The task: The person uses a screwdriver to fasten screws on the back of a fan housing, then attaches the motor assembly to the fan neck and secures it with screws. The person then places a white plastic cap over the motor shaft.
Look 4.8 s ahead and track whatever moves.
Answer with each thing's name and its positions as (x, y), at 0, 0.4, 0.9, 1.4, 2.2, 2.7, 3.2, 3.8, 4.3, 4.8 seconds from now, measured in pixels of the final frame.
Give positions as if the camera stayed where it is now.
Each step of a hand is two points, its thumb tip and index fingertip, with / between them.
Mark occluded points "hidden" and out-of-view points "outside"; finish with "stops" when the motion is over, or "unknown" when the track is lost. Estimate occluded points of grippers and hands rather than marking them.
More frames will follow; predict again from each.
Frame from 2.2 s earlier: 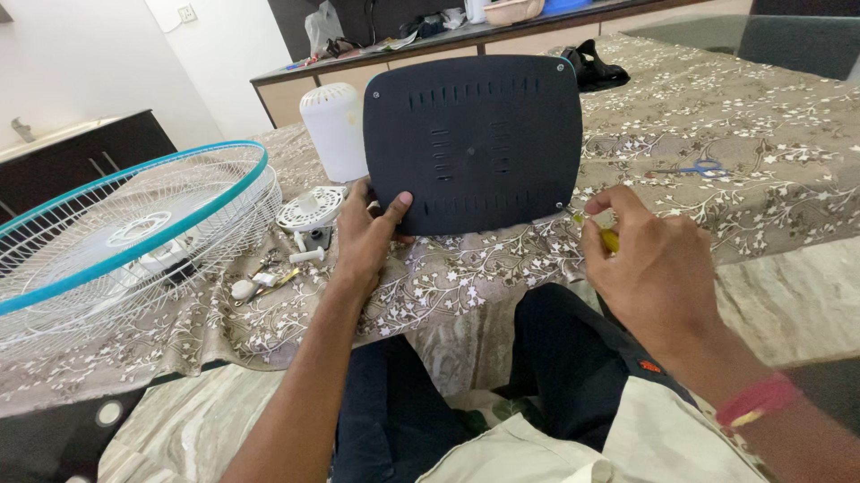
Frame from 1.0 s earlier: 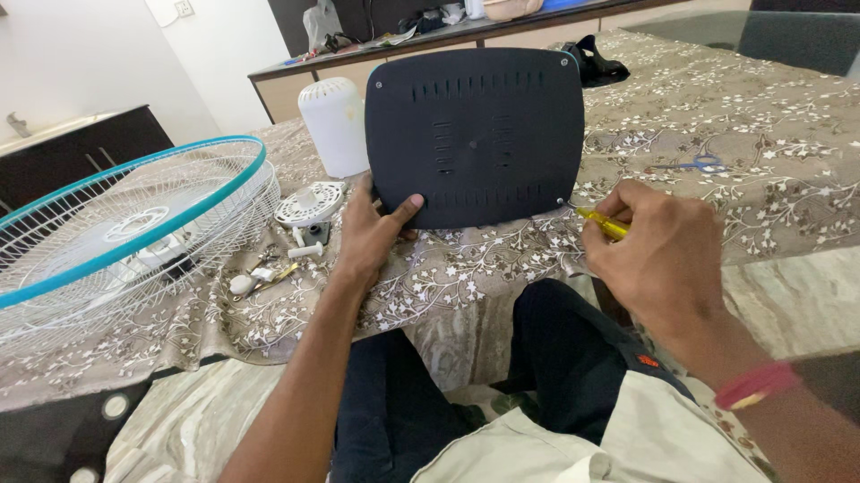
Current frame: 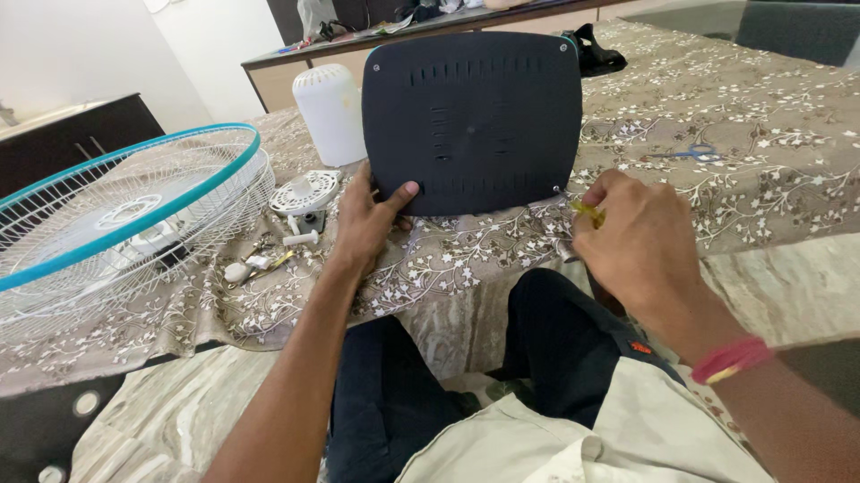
yellow screwdriver: (587, 211) (578, 198) hidden hidden hidden (587, 199) hidden hidden (602, 228) (604, 208)
right hand: (584, 214)/(594, 205) (578, 201)/(594, 209) (576, 187)/(599, 196) (574, 189)/(602, 190) (587, 199)/(597, 194) (581, 204)/(596, 194) (577, 202)/(582, 219) (580, 195)/(583, 200) (578, 188)/(570, 203) (580, 173)/(569, 186)

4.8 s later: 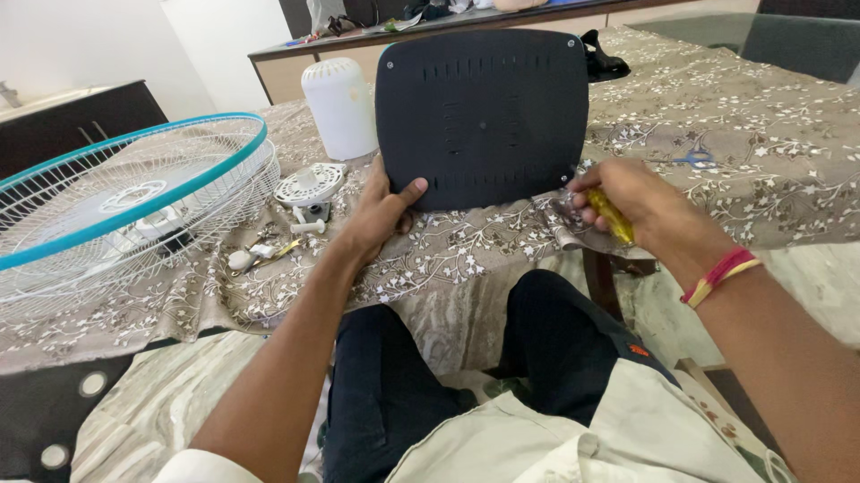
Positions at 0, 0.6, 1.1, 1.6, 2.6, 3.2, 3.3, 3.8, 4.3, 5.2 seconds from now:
yellow screwdriver: (607, 213) (644, 121) (659, 111) hidden hidden hidden hidden hidden hidden hidden
turquoise fan stand with black bottom: (481, 122) (528, 92) (562, 100) (553, 89) (532, 63) (584, 61) (591, 60) (610, 105) (648, 106) (619, 110)
metal fan motor with white bracket: hidden (411, 119) (411, 119) (387, 103) (337, 83) (335, 103) (333, 107) (364, 183) (393, 189) (383, 194)
left hand: (424, 183)/(397, 149) (476, 143)/(458, 129) (560, 173)/(549, 148) (380, 128)/(375, 115) (342, 116)/(310, 92) (344, 133)/(312, 89) (344, 142)/(309, 97) (376, 219)/(331, 177) (406, 225)/(370, 184) (392, 226)/(352, 189)
right hand: (585, 178)/(574, 191) (614, 71)/(614, 82) (634, 63)/(628, 76) unknown

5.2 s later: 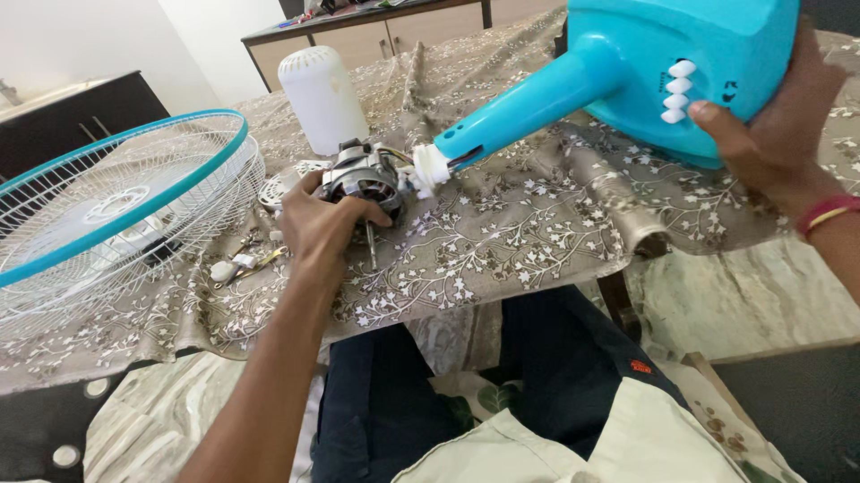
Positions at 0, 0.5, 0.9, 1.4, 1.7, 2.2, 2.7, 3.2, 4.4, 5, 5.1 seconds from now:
turquoise fan stand with black bottom: (640, 70) (686, 56) (598, 60) (628, 79) stops
metal fan motor with white bracket: (364, 185) (399, 168) (317, 188) (332, 197) (336, 200) (332, 210) (301, 215) stops
left hand: (376, 220)/(332, 180) (407, 204)/(355, 159) (331, 212)/(303, 173) (360, 228)/(310, 182) (362, 224)/(327, 187) (363, 221)/(327, 195) (261, 247)/(261, 236) (234, 254)/(232, 248) (380, 185)/(384, 158) (388, 185)/(382, 152) (390, 185)/(383, 153)
right hand: (699, 107)/(753, 31) (756, 87)/(766, 35) (657, 93)/(706, 19) (682, 114)/(738, 45) (697, 103)/(746, 37) (543, 142)/(545, 146) (463, 221)/(468, 204) (473, 190)/(483, 180) (417, 160)/(415, 178) (419, 185)/(412, 172) (421, 179)/(412, 161)

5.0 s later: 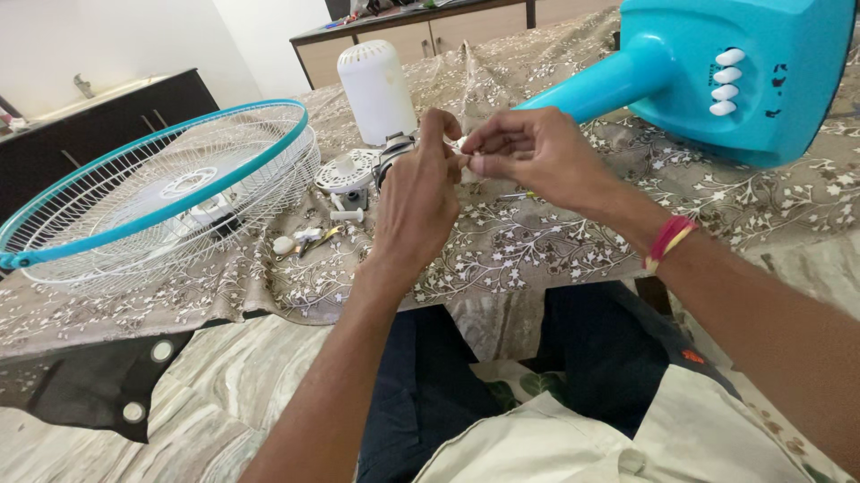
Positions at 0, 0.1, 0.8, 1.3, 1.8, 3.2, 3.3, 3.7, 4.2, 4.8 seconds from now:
metal pivot bolt: (462, 158) (475, 154) (477, 156) (482, 154) (489, 148) (497, 125) (492, 130) (485, 143) (498, 126) (473, 101)
left hand: (449, 163)/(447, 130) (451, 163)/(448, 131) (463, 158)/(460, 136) (476, 148)/(475, 149) (476, 143)/(482, 133) (484, 112)/(478, 112) (479, 109)/(472, 127) (469, 112)/(468, 163) (488, 116)/(489, 110) (466, 100)/(458, 95)
right hand: (478, 164)/(472, 152) (483, 157)/(474, 140) (492, 148)/(483, 153) (493, 149)/(485, 162) (513, 137)/(502, 139) (518, 128)/(512, 120) (515, 134)/(511, 124) (506, 147)/(508, 134) (517, 132)/(519, 117) (541, 143)/(543, 140)

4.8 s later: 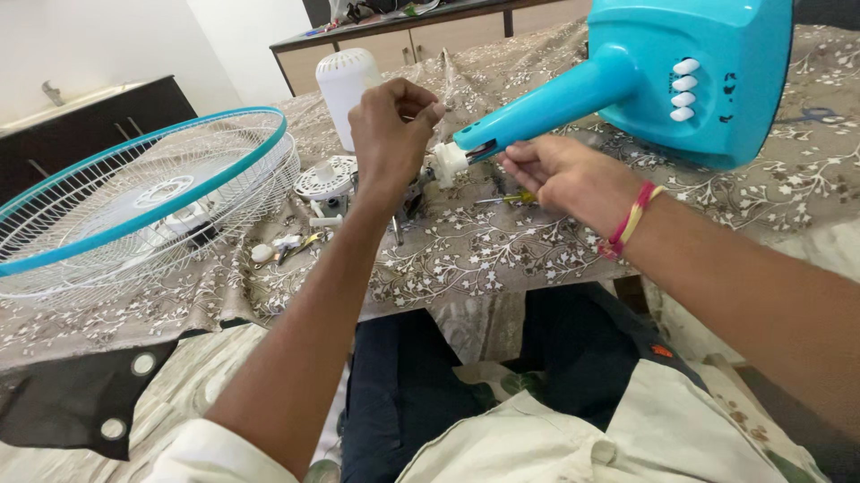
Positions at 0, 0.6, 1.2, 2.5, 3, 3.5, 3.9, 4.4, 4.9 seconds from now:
metal fan motor with white bracket: (400, 192) (400, 192) (400, 192) (400, 192) (400, 192) (400, 192) (400, 192) (378, 188) (364, 192)
metal pivot bolt: (445, 110) (458, 122) (462, 128) (462, 122) (464, 124) (460, 126) (464, 117) (452, 107) (441, 109)
left hand: (438, 109)/(431, 104) (448, 113)/(443, 110) (451, 115)/(450, 110) (457, 114)/(456, 114) (466, 119)/(463, 112) (459, 129)/(455, 116) (473, 151)/(460, 105) (471, 141)/(446, 91) (463, 139)/(435, 92)
right hand: (513, 150)/(515, 147) (487, 153)/(478, 149) (487, 151)/(481, 147) (492, 158)/(481, 150) (489, 154)/(481, 148) (491, 104)/(479, 146) (477, 107)/(473, 126) (473, 105)/(469, 114) (466, 107)/(460, 107)

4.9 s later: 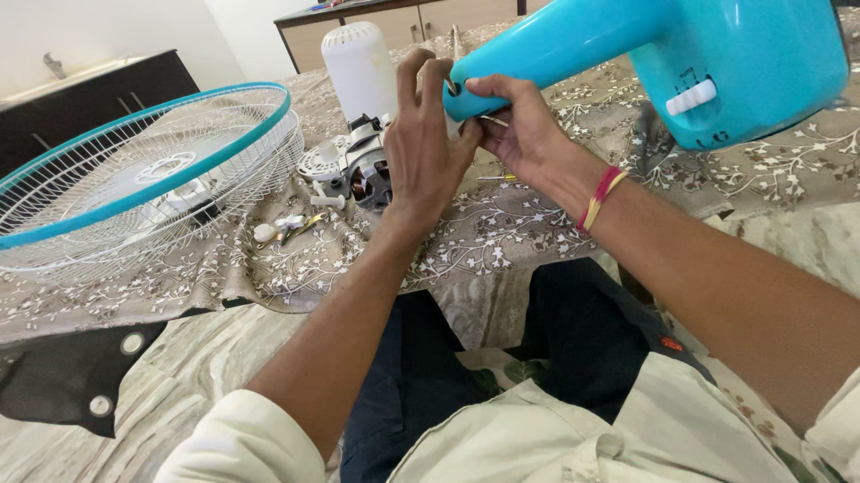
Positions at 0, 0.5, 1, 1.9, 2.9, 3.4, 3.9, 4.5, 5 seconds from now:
metal fan motor with white bracket: (370, 166) (368, 171) (362, 173) (360, 169) (355, 170) stops
left hand: (473, 118)/(445, 66) (468, 120)/(432, 67) (444, 83)/(428, 83) (425, 96)/(410, 100) (424, 97)/(410, 104) (420, 92)/(404, 98) (411, 89)/(394, 96) stops
right hand: (478, 84)/(471, 84) (470, 82)/(466, 85) (471, 82)/(470, 88) (475, 86)/(476, 90) (490, 75)/(487, 86) (473, 91)/(475, 94) (464, 100)/(464, 99) (462, 96)/(462, 97) (455, 107)/(464, 99)

